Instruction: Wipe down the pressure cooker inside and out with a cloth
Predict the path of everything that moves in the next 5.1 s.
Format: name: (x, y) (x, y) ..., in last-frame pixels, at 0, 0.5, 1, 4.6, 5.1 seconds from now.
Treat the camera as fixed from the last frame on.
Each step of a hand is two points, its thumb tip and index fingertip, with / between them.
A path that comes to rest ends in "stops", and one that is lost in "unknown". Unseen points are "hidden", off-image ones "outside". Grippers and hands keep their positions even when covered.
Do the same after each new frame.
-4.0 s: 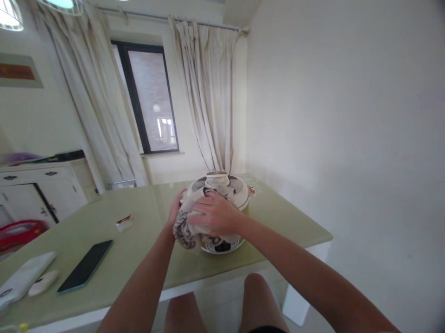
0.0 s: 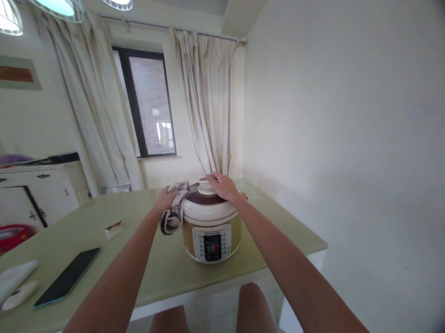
beige patterned cloth: (175, 207) (181, 226) (189, 248) hidden (175, 229)

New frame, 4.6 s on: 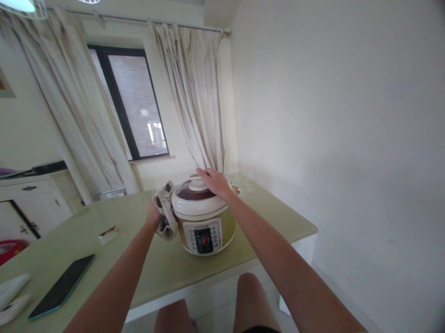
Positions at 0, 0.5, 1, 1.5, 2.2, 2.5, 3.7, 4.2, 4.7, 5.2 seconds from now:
beige patterned cloth: hidden (170, 230) (186, 231) (204, 232) (196, 226) (182, 200) (225, 240) (177, 202) (177, 222) (177, 242)
right hand: (197, 169)/(200, 177) (196, 172)/(201, 176) (196, 172)/(201, 176) (196, 173)/(201, 175) (197, 172)/(200, 176) (199, 167)/(201, 178) (184, 182)/(201, 175) (191, 173)/(202, 173) (198, 175)/(201, 176) (198, 174)/(201, 175)

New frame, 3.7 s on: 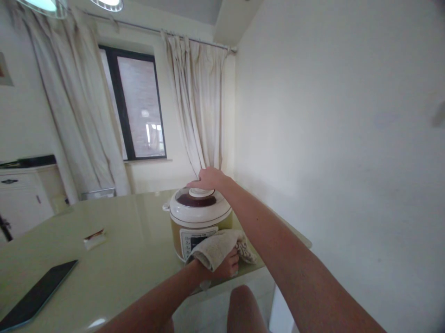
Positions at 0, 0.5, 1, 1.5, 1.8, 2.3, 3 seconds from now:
beige patterned cloth: (220, 250) (175, 207) (172, 228) (170, 249) (181, 246) (190, 241) (184, 212)
left hand: (234, 264)/(233, 271) (182, 196)/(183, 194) unknown
right hand: (185, 187)/(201, 181) (192, 178)/(202, 179) (198, 181)/(202, 182) stops

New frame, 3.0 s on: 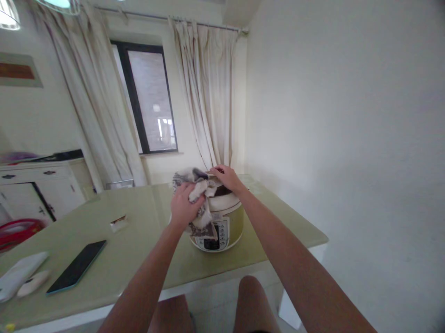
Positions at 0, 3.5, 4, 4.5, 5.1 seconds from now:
beige patterned cloth: (196, 202) (216, 218) (205, 253) (183, 229) (180, 222)
left hand: (201, 193)/(199, 187) (245, 222)/(251, 214) (215, 270)/(225, 266) (186, 212)/(185, 210) (175, 199)/(177, 198)
right hand: (210, 170)/(211, 172) (250, 216)/(243, 220) (251, 215)/(246, 223) (248, 216)/(240, 216) (235, 229)/(248, 207)

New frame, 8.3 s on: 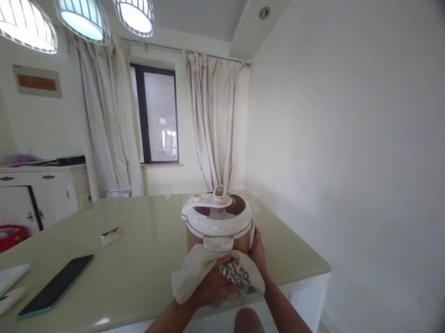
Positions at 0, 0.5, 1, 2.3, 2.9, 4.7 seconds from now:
beige patterned cloth: (216, 271) (240, 264) (229, 278) (198, 289) (180, 276) (187, 203)
left hand: (236, 285)/(240, 275) (266, 270)/(281, 261) (250, 288)/(260, 279) (211, 311)/(224, 296) (192, 277)/(199, 263) (194, 186)/(192, 191)

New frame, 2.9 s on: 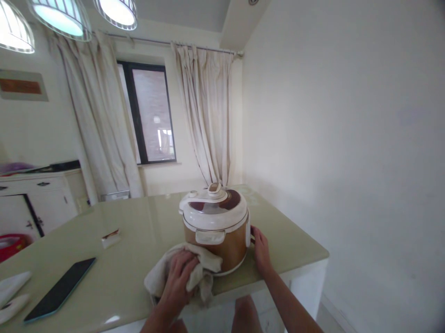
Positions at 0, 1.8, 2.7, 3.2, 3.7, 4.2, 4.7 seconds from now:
beige patterned cloth: (182, 271) (185, 201) (181, 212) (182, 215) (187, 258) (213, 242) (224, 242)
left hand: (194, 272)/(200, 258) (191, 184)/(189, 189) (198, 184)/(189, 194) (182, 204)/(188, 212) (203, 244)/(204, 237) (249, 251)/(241, 237) (261, 266)/(259, 256)
right hand: (255, 227)/(246, 225) (205, 180)/(209, 187) (204, 189)/(207, 183) (212, 189)/(211, 186) stops

